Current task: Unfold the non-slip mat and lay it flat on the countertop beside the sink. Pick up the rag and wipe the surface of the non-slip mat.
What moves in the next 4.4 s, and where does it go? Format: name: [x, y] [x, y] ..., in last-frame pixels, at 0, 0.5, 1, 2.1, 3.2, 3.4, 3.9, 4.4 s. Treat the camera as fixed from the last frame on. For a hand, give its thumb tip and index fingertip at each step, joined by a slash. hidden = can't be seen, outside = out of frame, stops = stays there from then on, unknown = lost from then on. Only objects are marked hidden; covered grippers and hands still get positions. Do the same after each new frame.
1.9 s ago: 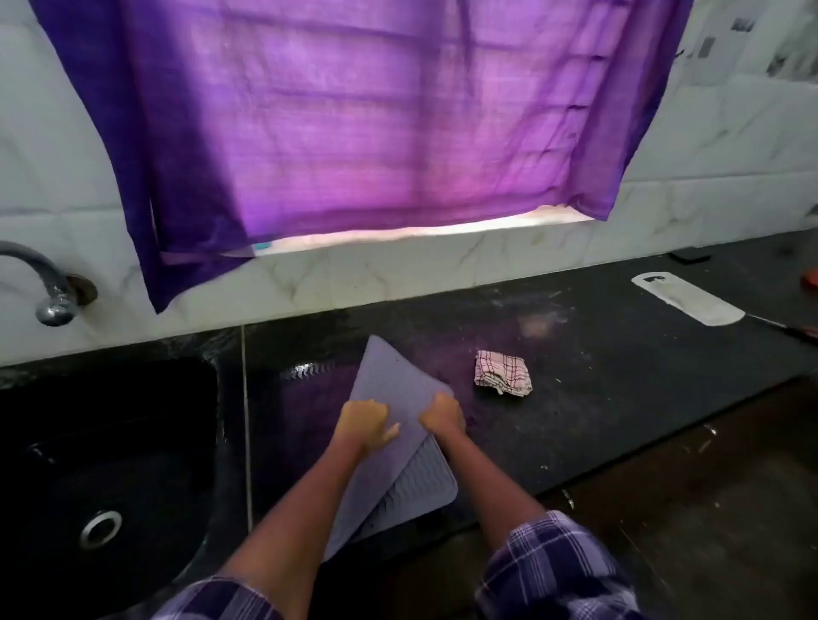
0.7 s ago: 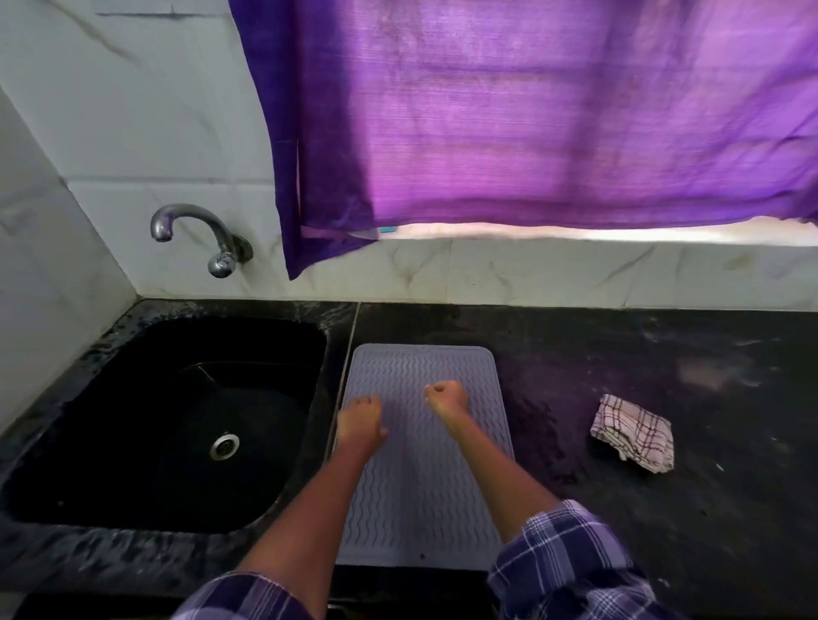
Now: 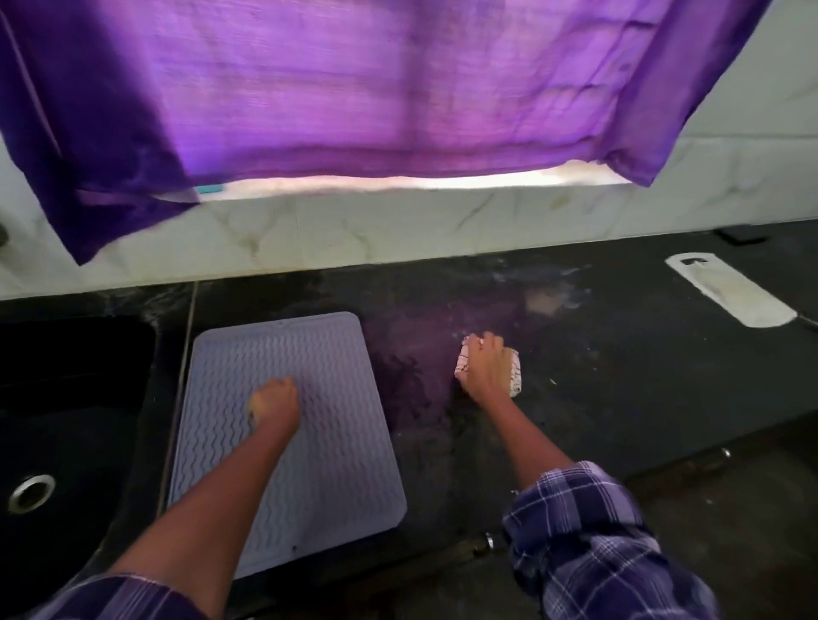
checkered rag: [489, 368] [440, 333] [253, 357] [221, 337] [199, 358] [202, 400] [200, 402] [195, 391]
left hand: [292, 399]/[283, 386] [310, 383]/[293, 361] [251, 360]/[253, 364] [199, 386]/[187, 310] [167, 357]/[189, 312] [171, 356]/[193, 315] [184, 352]/[193, 317] [184, 384]/[195, 380]
right hand: [461, 367]/[474, 338] [435, 318]/[444, 328] [256, 336]/[245, 343] [223, 337]/[222, 334] [206, 362]/[215, 357] [215, 396]/[221, 384] [207, 405]/[218, 400] [200, 391]/[214, 388]

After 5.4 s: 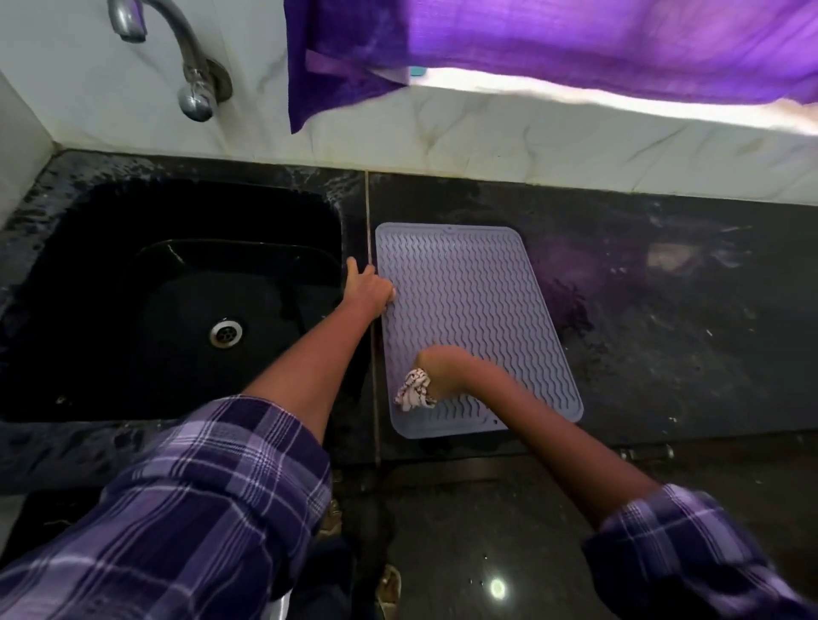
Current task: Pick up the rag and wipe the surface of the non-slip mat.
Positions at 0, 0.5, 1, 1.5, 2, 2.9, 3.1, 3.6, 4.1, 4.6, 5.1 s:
checkered rag: [418, 389] [419, 402] [443, 391] [455, 386] [448, 361] [419, 239] [419, 249] [423, 254] [418, 256] [420, 267] [432, 285]
left hand: [382, 303]/[383, 298] [394, 347]/[383, 331] [398, 383]/[384, 322] [399, 382]/[385, 321] [399, 380]/[385, 332] [399, 282]/[385, 251] [399, 281]/[385, 246] [401, 283]/[384, 249] [400, 282]/[383, 249] [395, 279]/[389, 268] [395, 297]/[392, 280]
right hand: [427, 391]/[425, 383] [415, 410]/[416, 393] [442, 399]/[443, 382] [462, 397]/[467, 384] [447, 366]/[452, 358] [420, 237]/[416, 226] [415, 250]/[421, 249] [415, 255]/[424, 255] [411, 257]/[421, 257] [415, 266]/[422, 267] [429, 289]/[434, 287]

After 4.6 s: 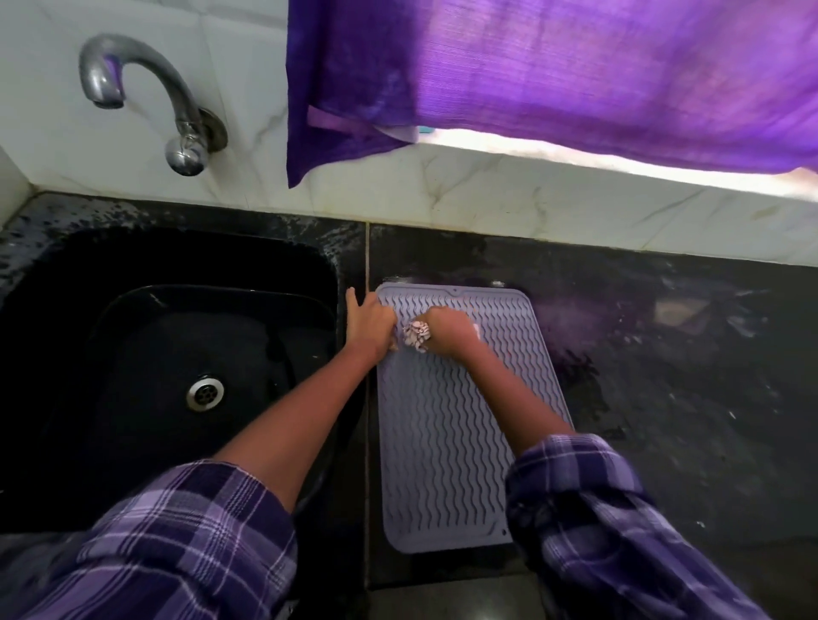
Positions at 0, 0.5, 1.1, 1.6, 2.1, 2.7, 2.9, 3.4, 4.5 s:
checkered rag: [421, 334] [433, 359] [457, 471] [465, 530] [495, 468] [460, 416] [466, 405] [458, 383] [453, 350]
left hand: [392, 345]/[385, 330] [391, 370]/[388, 348] [409, 423]/[393, 386] [414, 448]/[394, 411] [450, 420]/[436, 423] [452, 396]/[449, 387] [461, 387]/[458, 377] [450, 388]/[444, 363] [423, 357]/[412, 312]
right hand: [415, 332]/[423, 332] [430, 364]/[436, 361] [457, 468]/[455, 470] [468, 527]/[461, 507] [489, 475]/[475, 452] [512, 393]/[475, 409] [500, 388]/[464, 387] [452, 390]/[445, 372] [454, 347]/[454, 341]

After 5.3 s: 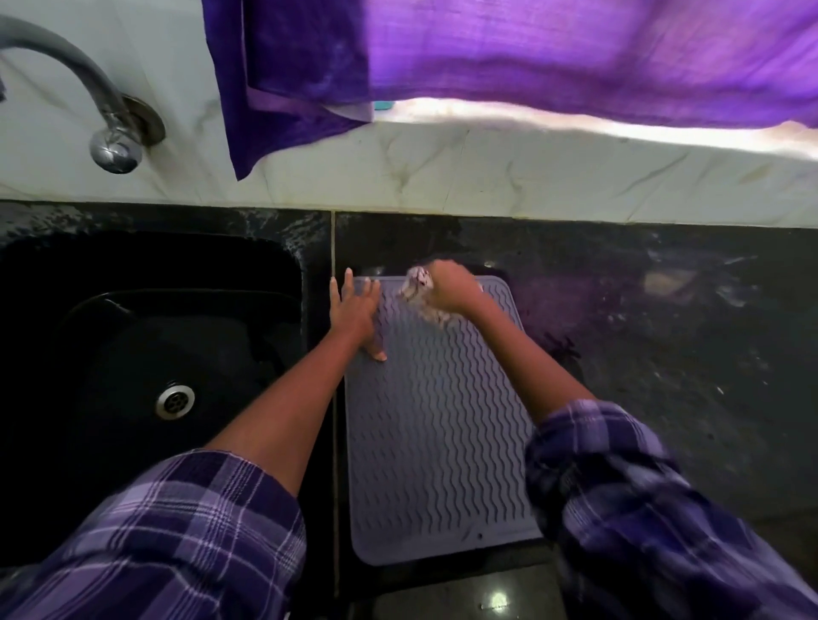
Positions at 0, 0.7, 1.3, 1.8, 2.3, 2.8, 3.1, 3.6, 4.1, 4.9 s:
checkered rag: [421, 290] [427, 349] [455, 442] [448, 439] [501, 416] [468, 546] [445, 447] [482, 459] [463, 290] [454, 276]
left hand: [385, 358]/[372, 279] [386, 359]/[380, 318] [396, 420]/[382, 367] [399, 460]/[377, 397] [403, 457]/[381, 400] [401, 462]/[379, 410] [403, 461]/[383, 407] [403, 434]/[374, 392] [422, 358]/[409, 308] [421, 359]/[400, 311]
right hand: [426, 292]/[424, 281] [425, 343]/[425, 341] [465, 439]/[460, 435] [452, 451]/[444, 428] [506, 421]/[498, 408] [477, 549]/[476, 538] [452, 451]/[439, 433] [503, 452]/[496, 456] [468, 288]/[455, 280] [460, 286]/[449, 275]

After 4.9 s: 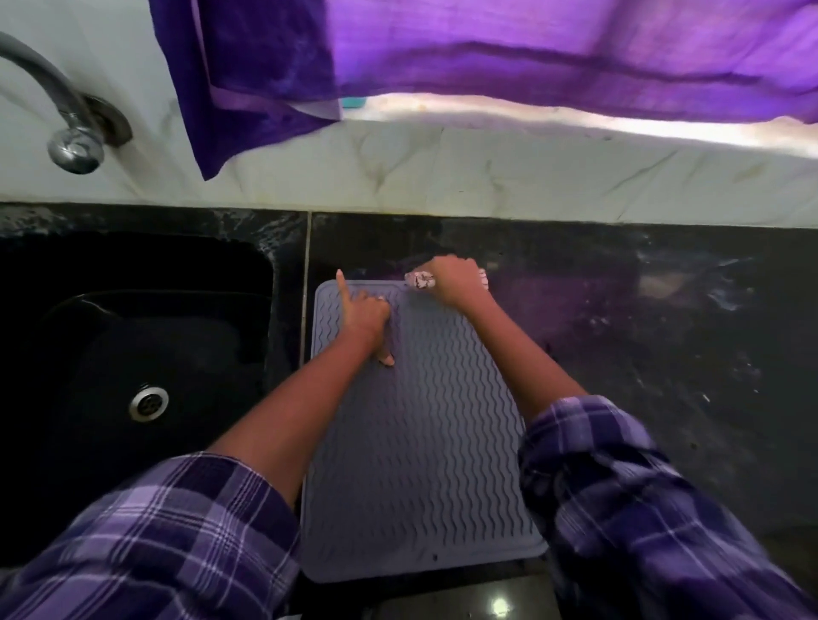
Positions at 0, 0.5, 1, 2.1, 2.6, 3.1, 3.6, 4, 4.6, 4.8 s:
checkered rag: [427, 279] [442, 366] [421, 369] [433, 374] [443, 527] [433, 488] [458, 494] [496, 408] [447, 298] [447, 325]
left hand: [391, 363]/[373, 314] [395, 363]/[381, 306] [393, 359]/[386, 281] [397, 465]/[380, 391] [396, 467]/[377, 393] [393, 466]/[375, 390] [396, 472]/[373, 398] [401, 401]/[388, 354] [416, 364]/[400, 315] [416, 364]/[396, 315]
right hand: [432, 288]/[423, 278] [447, 359]/[448, 357] [427, 373]/[422, 362] [443, 385]/[436, 381] [453, 527]/[444, 515] [433, 502]/[414, 473] [472, 500]/[452, 468] [514, 405]/[493, 398] [443, 304]/[435, 288] [447, 328]/[447, 322]

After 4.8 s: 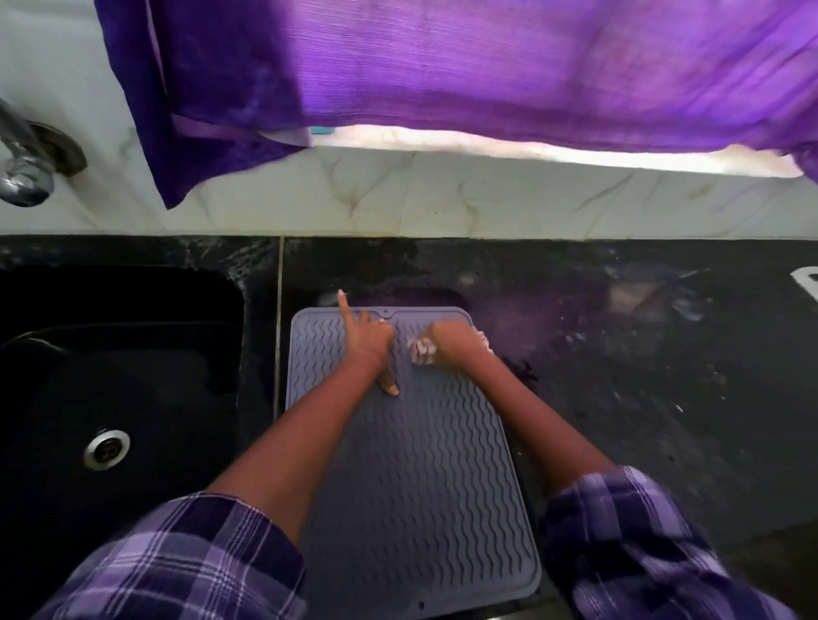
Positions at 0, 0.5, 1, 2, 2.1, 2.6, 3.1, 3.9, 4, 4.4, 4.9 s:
checkered rag: [427, 349] [410, 315] [434, 394] [451, 491] [453, 497] [485, 486] [476, 578] [486, 412] [477, 381] [456, 334] [450, 379]
left hand: [397, 391]/[375, 340] [400, 393]/[377, 345] [402, 388]/[379, 342] [413, 528]/[404, 433] [413, 545]/[402, 435] [410, 538]/[385, 429] [413, 541]/[372, 431] [411, 447]/[382, 381] [406, 409]/[389, 372] [415, 385]/[402, 323] [418, 384]/[403, 323]
right hand: [427, 352]/[427, 346] [411, 312]/[408, 308] [439, 382]/[436, 380] [459, 501]/[445, 481] [458, 507]/[444, 484] [465, 494]/[453, 478] [483, 582]/[472, 554] [494, 418]/[478, 413] [480, 377]/[458, 364] [430, 334]/[429, 333] [442, 384]/[450, 384]

